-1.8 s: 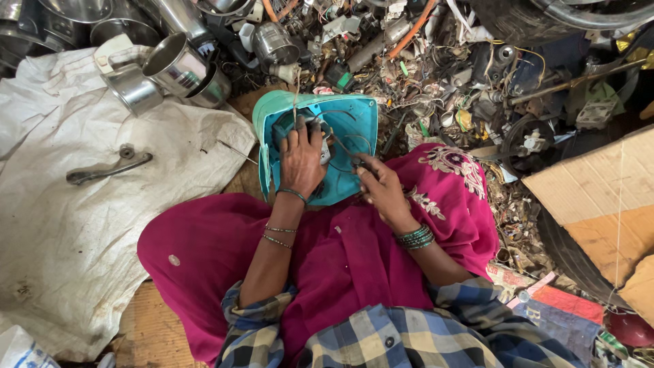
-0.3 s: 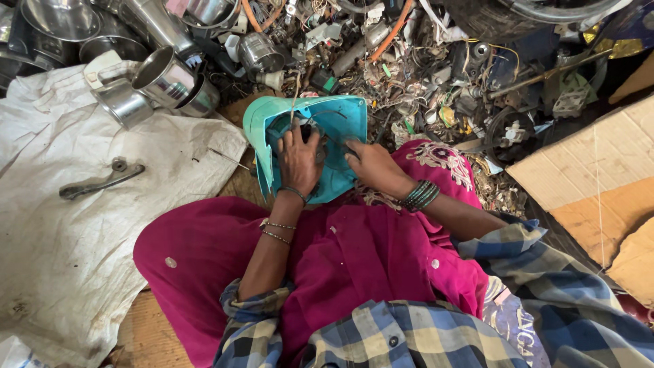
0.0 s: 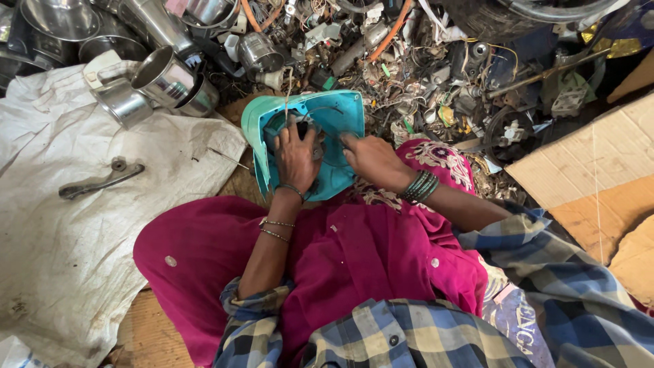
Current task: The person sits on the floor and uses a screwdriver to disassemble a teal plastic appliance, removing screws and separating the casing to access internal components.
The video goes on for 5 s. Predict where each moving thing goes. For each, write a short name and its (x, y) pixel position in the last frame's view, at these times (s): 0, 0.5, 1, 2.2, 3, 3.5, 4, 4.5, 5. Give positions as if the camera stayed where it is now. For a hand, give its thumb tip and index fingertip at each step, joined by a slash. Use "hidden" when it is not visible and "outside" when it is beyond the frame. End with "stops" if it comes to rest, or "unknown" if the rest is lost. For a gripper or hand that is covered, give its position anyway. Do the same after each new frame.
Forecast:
teal plastic appliance casing with motor: (306, 143) (305, 143) (303, 140) (300, 145) (298, 140) (293, 138) stops
black-handled screwdriver: (341, 144) (336, 145) (332, 144) (333, 141) (332, 138) (330, 140) (339, 147) (333, 140) (326, 144)
left hand: (319, 148)/(313, 126) (321, 144)/(313, 123) (315, 148)/(307, 121) (318, 150)/(310, 124) (319, 149)/(306, 119) (312, 150)/(294, 120) stops
right hand: (345, 153)/(342, 136) (356, 154)/(339, 134) (352, 154)/(335, 132) (334, 142)/(333, 149) (349, 150)/(340, 128) (330, 152)/(322, 128) (352, 142)/(342, 145) (340, 150)/(332, 142) (346, 159)/(329, 134)

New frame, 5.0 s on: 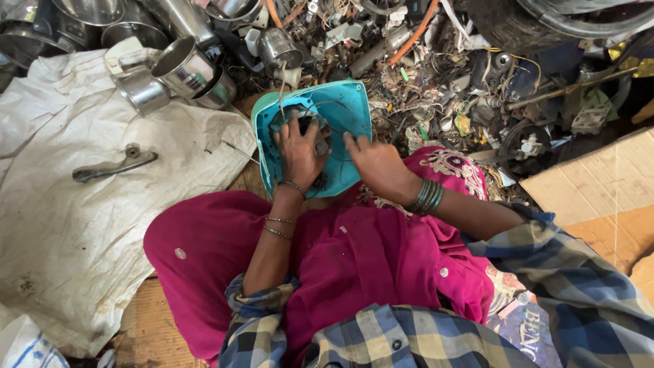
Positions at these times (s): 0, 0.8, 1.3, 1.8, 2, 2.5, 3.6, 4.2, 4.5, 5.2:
teal plastic appliance casing with motor: (312, 138) (315, 142) (316, 142) (319, 143) (315, 143) (296, 129) (296, 131) (297, 133) stops
black-handled screwdriver: (345, 144) (359, 145) (356, 141) (348, 143) (357, 150) (373, 161) (343, 139) stops
left hand: (328, 149)/(316, 118) (329, 152)/(321, 122) (330, 148)/(323, 121) (326, 153)/(328, 127) (323, 153)/(320, 122) (313, 143)/(294, 113) (313, 144)/(296, 116) (310, 141)/(298, 120) stops
right hand: (364, 161)/(349, 134) (362, 138)/(359, 128) (356, 152)/(350, 136) (345, 151)/(355, 132) (361, 159)/(363, 145) (379, 172)/(407, 132) (347, 151)/(346, 128) (342, 153)/(343, 137) stops

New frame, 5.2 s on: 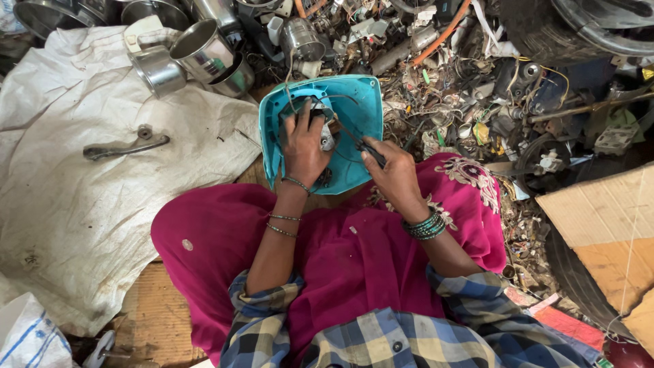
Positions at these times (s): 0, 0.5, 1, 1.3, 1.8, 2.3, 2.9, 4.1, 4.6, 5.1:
left hand: (334, 140)/(323, 119) (335, 143)/(326, 119) (334, 144)/(326, 123) (332, 146)/(326, 121) (335, 145)/(327, 123) (341, 144)/(342, 125) (346, 142)/(343, 124) (338, 141)/(334, 124) stops
right hand: (364, 155)/(366, 137) (366, 154)/(367, 137) (367, 155)/(368, 138) (365, 155)/(368, 137) (366, 157)/(369, 140) (371, 158)/(364, 153) (370, 157)/(373, 143) (369, 145)/(360, 148) (363, 145)/(360, 130) (374, 158)/(364, 134)

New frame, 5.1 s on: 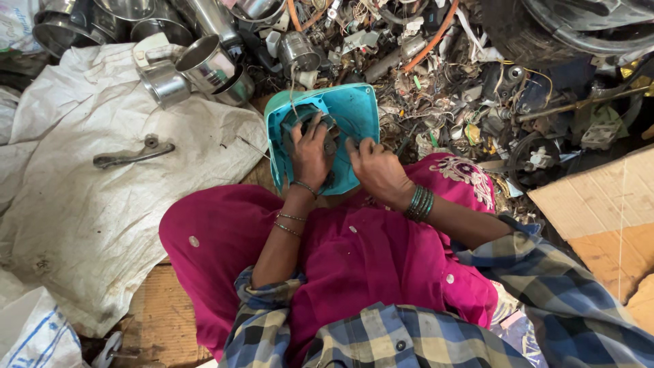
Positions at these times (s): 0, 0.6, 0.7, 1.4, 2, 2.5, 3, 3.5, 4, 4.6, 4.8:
black-handled screwdriver: (350, 146) (359, 148) (363, 155) (360, 143) (356, 143) (364, 148) (357, 141) (357, 140) (359, 141) (361, 136) (360, 133)
left hand: (331, 143)/(326, 124) (328, 148)/(327, 128) (328, 150)/(329, 128) (331, 151)/(335, 132) (335, 146)/(332, 132) (324, 152)/(318, 118) (318, 152)/(318, 118) (321, 154)/(318, 119) (322, 153)/(321, 119) (325, 155)/(325, 121) (326, 157)/(328, 127)
right hand: (365, 158)/(354, 136) (356, 153)/(349, 135) (358, 149)/(348, 134) (362, 152)/(356, 140) (373, 166)/(359, 138) (368, 167)/(363, 136) (356, 149)/(357, 136) (358, 149)/(355, 140) (358, 150)/(358, 140) (362, 145)/(363, 139) (359, 142)/(362, 132)

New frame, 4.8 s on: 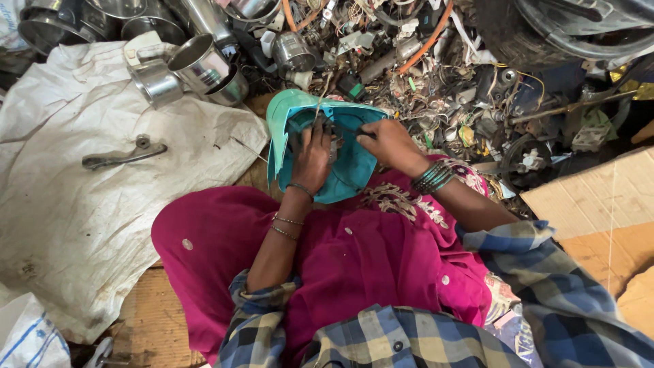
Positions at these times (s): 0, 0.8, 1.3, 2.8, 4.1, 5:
teal plastic appliance casing with motor: (326, 144) (327, 146) (328, 146) (290, 93) (308, 92) (315, 95)
black-handled screwdriver: (360, 132) (357, 137) (346, 141) (385, 131) (367, 148) (369, 153)
left hand: (325, 156)/(327, 126) (334, 148)/(329, 129) (335, 149)/(334, 132) (294, 121)/(287, 81) (287, 124)/(289, 82) (262, 82)/(255, 70)
right hand: (358, 140)/(361, 131) (358, 147)/(359, 135) (364, 154)/(353, 135) (383, 149)/(396, 126) (364, 161)/(374, 141) (366, 166)/(375, 145)

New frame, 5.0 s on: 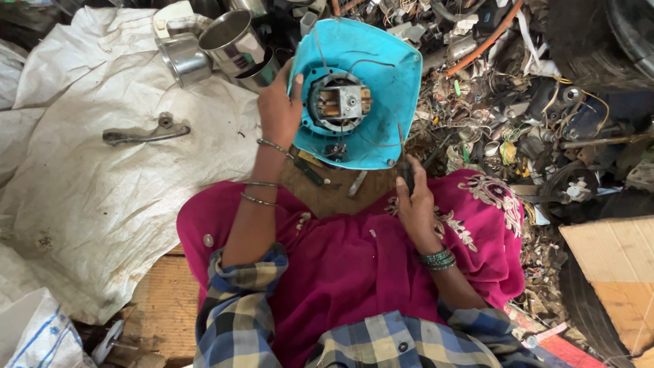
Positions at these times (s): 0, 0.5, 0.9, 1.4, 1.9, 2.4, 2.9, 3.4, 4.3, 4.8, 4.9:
teal plastic appliance casing with motor: (354, 94) (374, 117) (381, 130) (388, 141) (382, 134) (376, 134) (376, 135) (384, 135) stops
black-handled screwdriver: (405, 164) (402, 184) (419, 201) (423, 183) (399, 170) (389, 158) (388, 158) (399, 156) (401, 145) (401, 162) (402, 161)
left hand: (299, 75)/(293, 60) (340, 86)/(335, 60) (363, 104)/(367, 75) (398, 144)/(415, 114) (358, 100)/(367, 74) (362, 100)/(370, 76) (362, 106)/(372, 79) (384, 114)/(400, 90) (385, 110)/(399, 86) (388, 119)/(405, 93) (388, 118)/(404, 92)
right hand: (400, 177)/(412, 155) (399, 198)/(405, 177) (415, 205)/(424, 188) (425, 197)/(428, 179) (401, 184)/(404, 163) (390, 171)/(394, 149) (386, 170)/(393, 148) (400, 167)/(393, 153) (419, 169)/(404, 140) (412, 162)/(400, 162) (412, 162)/(402, 160)

